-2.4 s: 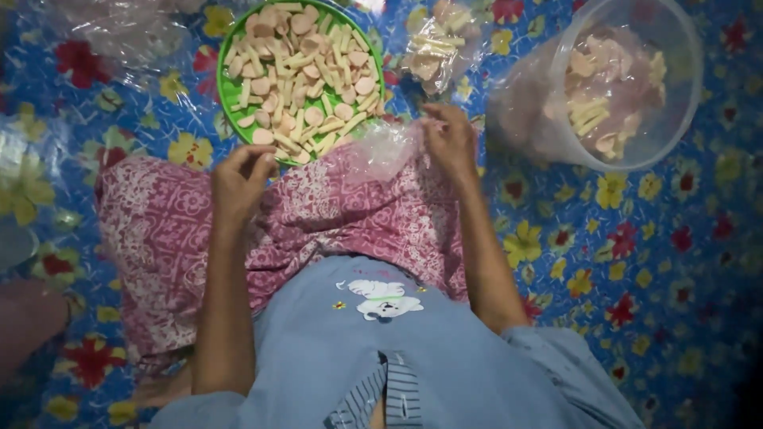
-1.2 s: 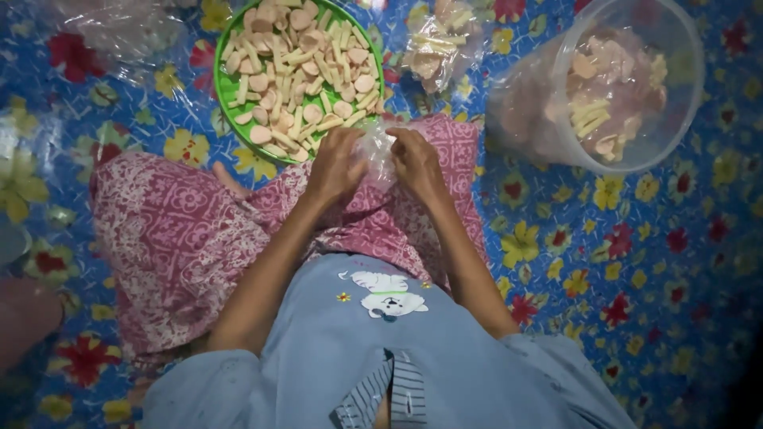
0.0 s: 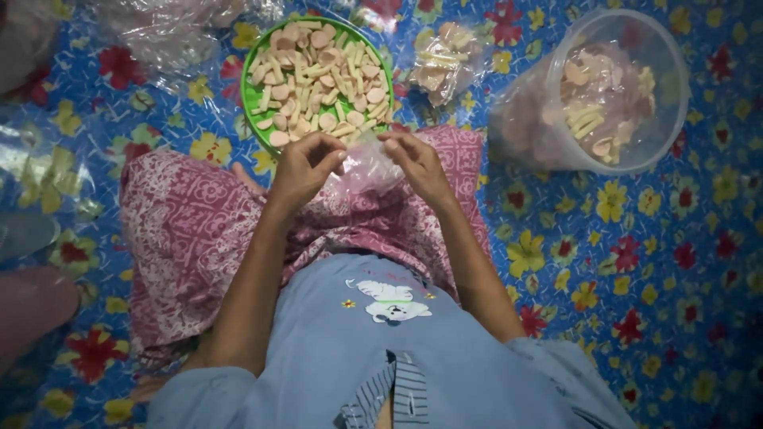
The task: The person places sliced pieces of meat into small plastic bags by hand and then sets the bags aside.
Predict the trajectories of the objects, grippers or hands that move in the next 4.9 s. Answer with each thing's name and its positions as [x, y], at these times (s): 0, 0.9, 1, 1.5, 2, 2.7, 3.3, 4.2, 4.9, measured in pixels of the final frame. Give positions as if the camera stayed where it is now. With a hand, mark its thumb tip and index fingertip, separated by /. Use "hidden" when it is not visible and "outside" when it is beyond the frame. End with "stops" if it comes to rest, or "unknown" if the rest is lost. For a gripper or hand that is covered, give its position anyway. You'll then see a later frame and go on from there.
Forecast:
small clear plastic bag: [365, 164] [358, 169] [357, 169] [350, 169] [344, 169] [315, 157] [258, 115] [319, 149] [336, 172]
bunch of pale yellow food sticks: hidden hidden hidden hidden hidden hidden [306, 97] [322, 137] [334, 160]
left hand: [342, 156]/[344, 149] [358, 169]/[353, 163] [355, 169]/[350, 161] [339, 164]/[337, 162] [342, 165]/[335, 165] [301, 151]/[300, 146] [253, 124]/[240, 118] [303, 154]/[296, 140] [331, 175]/[328, 157]
right hand: [389, 146]/[380, 137] [357, 172]/[361, 170] [354, 173]/[359, 171] [355, 170]/[361, 168] [362, 167]/[349, 167] [335, 145]/[323, 140] [293, 122]/[304, 96] [337, 142]/[332, 129] [344, 165]/[346, 152]

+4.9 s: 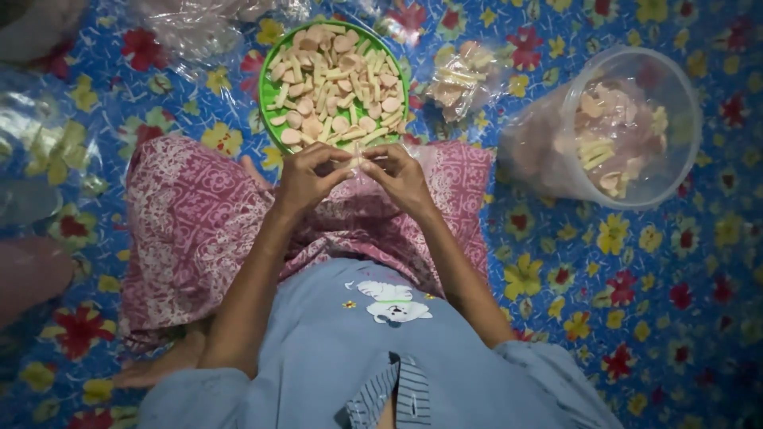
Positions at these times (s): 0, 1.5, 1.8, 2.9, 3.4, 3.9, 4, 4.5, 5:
small clear plastic bag: [355, 173] [300, 124] [303, 124] [357, 168] [352, 169] [335, 158] [331, 157] [315, 151] [297, 130]
bunch of pale yellow food sticks: [354, 161] [283, 130] [284, 129] [347, 155] [343, 160] [327, 152] [324, 150] [305, 142] [286, 131]
left hand: [350, 175]/[350, 157] [294, 137]/[288, 123] [299, 134]/[289, 116] [352, 168]/[348, 142] [352, 171]/[349, 143] [329, 162]/[329, 140] [326, 161]/[323, 138] [308, 149]/[302, 125] [296, 131]/[294, 122]
right hand: [364, 167]/[366, 155] [352, 108]/[355, 98] [358, 109]/[361, 95] [376, 152]/[377, 144] [360, 164]/[366, 155] [341, 158]/[353, 146] [334, 160]/[347, 143] [317, 145]/[322, 122] [328, 91]/[327, 74]

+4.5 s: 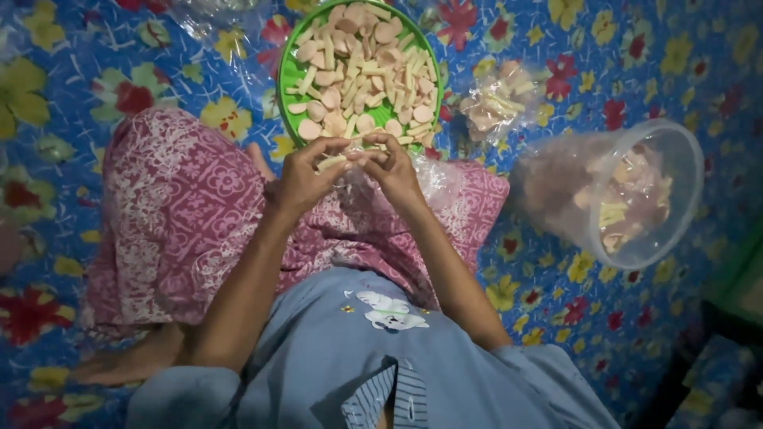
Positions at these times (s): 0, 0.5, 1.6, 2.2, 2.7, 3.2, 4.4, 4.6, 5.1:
small clear plastic bag: [355, 169] [339, 143] [380, 165] [396, 185] [385, 188] [362, 180] [367, 180] [375, 185] [383, 194]
bunch of pale yellow food sticks: [346, 157] [326, 141] [384, 151] [392, 170] [376, 178] [354, 189] [361, 186] [369, 189] [379, 197]
left hand: [349, 167]/[348, 140] [339, 144]/[335, 131] [366, 163]/[365, 139] [383, 189]/[387, 164] [381, 189]/[387, 165] [364, 161]/[360, 136] [374, 156]/[370, 155] [379, 164]/[376, 160] [384, 182]/[382, 167]
right hand: [358, 163]/[366, 137] [370, 93]/[373, 75] [423, 147]/[432, 135] [422, 168]/[429, 156] [399, 175]/[400, 168] [376, 178]/[386, 154] [381, 177]/[386, 161] [394, 176]/[395, 167] [401, 186]/[404, 177]

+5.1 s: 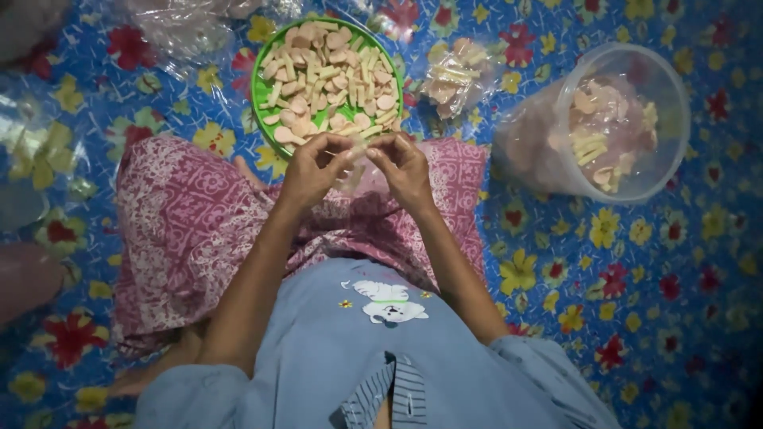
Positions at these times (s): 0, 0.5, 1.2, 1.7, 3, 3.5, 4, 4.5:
small clear plastic bag: [355, 167] [369, 164] [367, 159] [371, 164] [373, 166] [376, 161] [373, 159] [367, 155]
bunch of pale yellow food sticks: [352, 170] [366, 157] [363, 156] [367, 164] [369, 167] [374, 157] [370, 156] [362, 152]
left hand: [353, 155]/[350, 143] [344, 160]/[344, 142] [344, 155]/[350, 144] [349, 162]/[352, 158] [359, 154]/[340, 137] [355, 161]/[353, 140] [349, 149]/[352, 137] [337, 139]/[338, 143]
right hand: [368, 155]/[371, 148] [398, 147]/[401, 142] [390, 148]/[397, 131] [389, 143]/[394, 131] [396, 152]/[405, 148] [402, 150]/[413, 139] [400, 146]/[405, 138] [392, 144]/[392, 140]

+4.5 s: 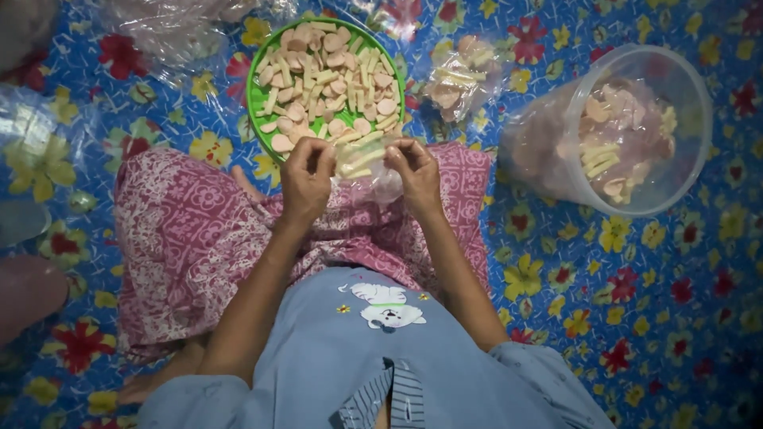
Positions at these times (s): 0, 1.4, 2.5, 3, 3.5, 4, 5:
small clear plastic bag: [364, 161] [365, 162] [363, 169] [355, 186] [367, 185] [362, 190] [361, 186]
bunch of pale yellow food sticks: [359, 158] [360, 160] [360, 170] [352, 194] [366, 191] [359, 196] [357, 191]
left hand: [332, 146]/[334, 151] [351, 174]/[342, 139] [347, 173]/[336, 153] [364, 172]/[362, 160] [383, 171]/[381, 163] [373, 169]/[369, 171] [366, 164]/[363, 166]
right hand: [389, 149]/[389, 144] [384, 161]/[386, 149] [384, 153]/[385, 150] [366, 166]/[367, 158] [385, 172]/[385, 168] [382, 182]/[382, 179] [376, 168]/[374, 164]

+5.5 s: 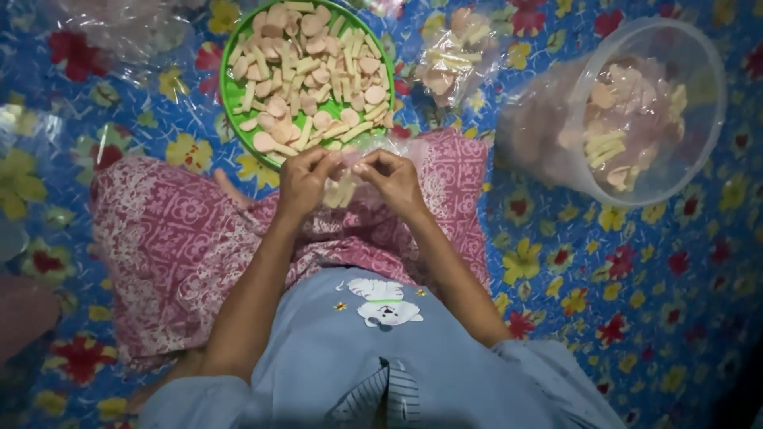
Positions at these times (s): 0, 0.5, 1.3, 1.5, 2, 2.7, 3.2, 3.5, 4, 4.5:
small clear plastic bag: [342, 181] [421, 92] [447, 65] stops
small clear plastic bag: [399, 151] [399, 151] [370, 161] [369, 157] [363, 156] [360, 176] [356, 184] [359, 172] [363, 166] [383, 173]
bunch of pale yellow food sticks: [340, 191] [416, 94] [445, 65] stops
left hand: [339, 155]/[342, 166] [291, 140]/[298, 132] [312, 171]/[318, 161] [317, 179]/[324, 168] [355, 183]/[357, 162] [352, 186]/[352, 178] [341, 173]/[336, 162] [341, 174]/[333, 153] [334, 173]/[324, 148] [366, 193]/[356, 166]
right hand: [356, 170]/[357, 167] [448, 90]/[447, 77] [385, 144]/[386, 133] [389, 139]/[386, 138] [377, 181]/[368, 165] [364, 184]/[365, 172] [374, 172]/[373, 167] [392, 154]/[391, 150] [404, 149]/[402, 144] [431, 160]/[430, 156]

